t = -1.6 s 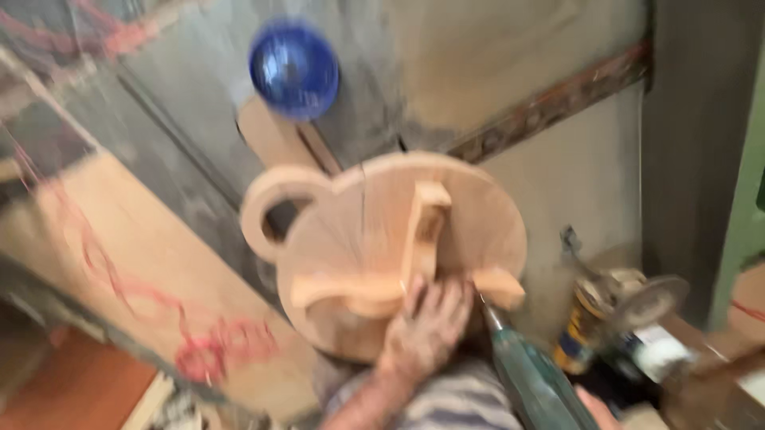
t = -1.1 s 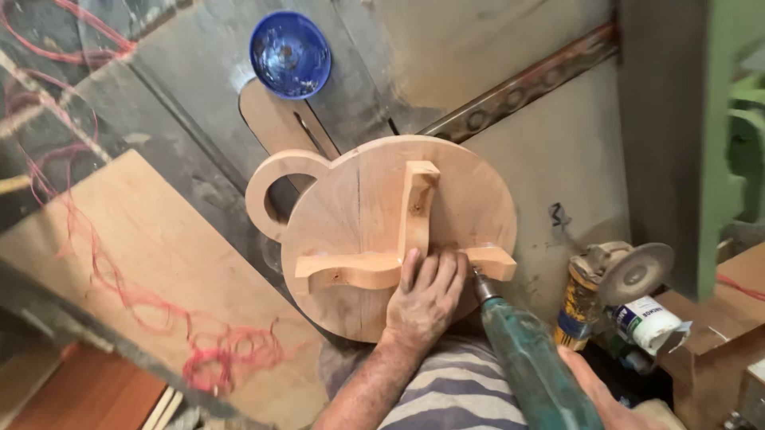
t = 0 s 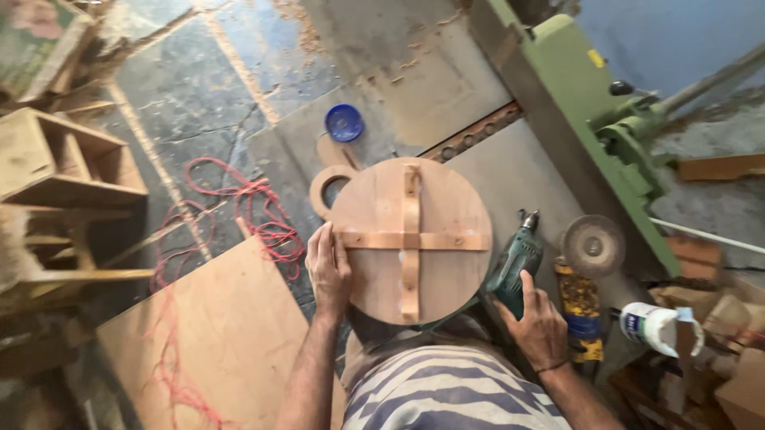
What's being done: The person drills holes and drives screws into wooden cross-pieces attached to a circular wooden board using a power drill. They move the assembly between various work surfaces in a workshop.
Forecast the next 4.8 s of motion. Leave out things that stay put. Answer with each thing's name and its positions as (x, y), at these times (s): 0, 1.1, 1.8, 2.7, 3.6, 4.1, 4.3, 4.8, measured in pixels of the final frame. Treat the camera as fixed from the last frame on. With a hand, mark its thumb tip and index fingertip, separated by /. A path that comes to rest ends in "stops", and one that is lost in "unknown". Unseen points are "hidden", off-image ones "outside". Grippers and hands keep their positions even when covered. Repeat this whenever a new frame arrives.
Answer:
round wooden board with cross-pieces: (410, 241) (411, 232) (411, 231) (421, 230) (418, 234) (412, 228) stops
left hand: (344, 241)/(335, 223) (340, 243)/(335, 222) (328, 240)/(320, 220) (344, 243)/(341, 226) stops
right hand: (498, 305)/(527, 270) (489, 292)/(530, 265) (494, 291)/(537, 267) (411, 314)/(432, 291) (411, 318)/(433, 293) (532, 376)/(538, 372) (555, 383)/(561, 384) (569, 372)/(579, 363)

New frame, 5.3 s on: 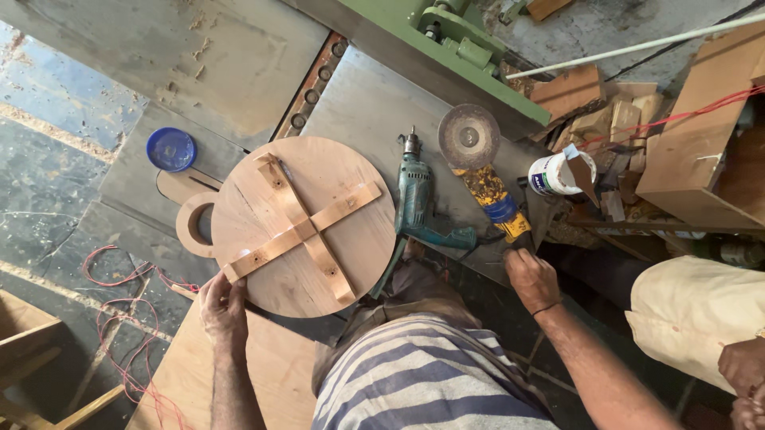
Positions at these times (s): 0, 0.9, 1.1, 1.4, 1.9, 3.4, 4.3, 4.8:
small metal screw: hidden (460, 256) (360, 278) hidden hidden (239, 267) (244, 264) (247, 263)
left hand: (241, 281)/(229, 269) (252, 295)/(247, 285) (341, 307)/(336, 285) (325, 302)/(315, 278) (240, 278)/(230, 271) (247, 264)/(227, 264) (248, 259)/(241, 259) (253, 264)/(245, 264)
right hand: (508, 259)/(510, 259) (462, 267)/(460, 266) (379, 277)/(380, 274) (334, 281)/(333, 273) (371, 274)/(368, 263) (380, 288)/(379, 278) (476, 278)/(481, 271) (498, 258)/(504, 260)

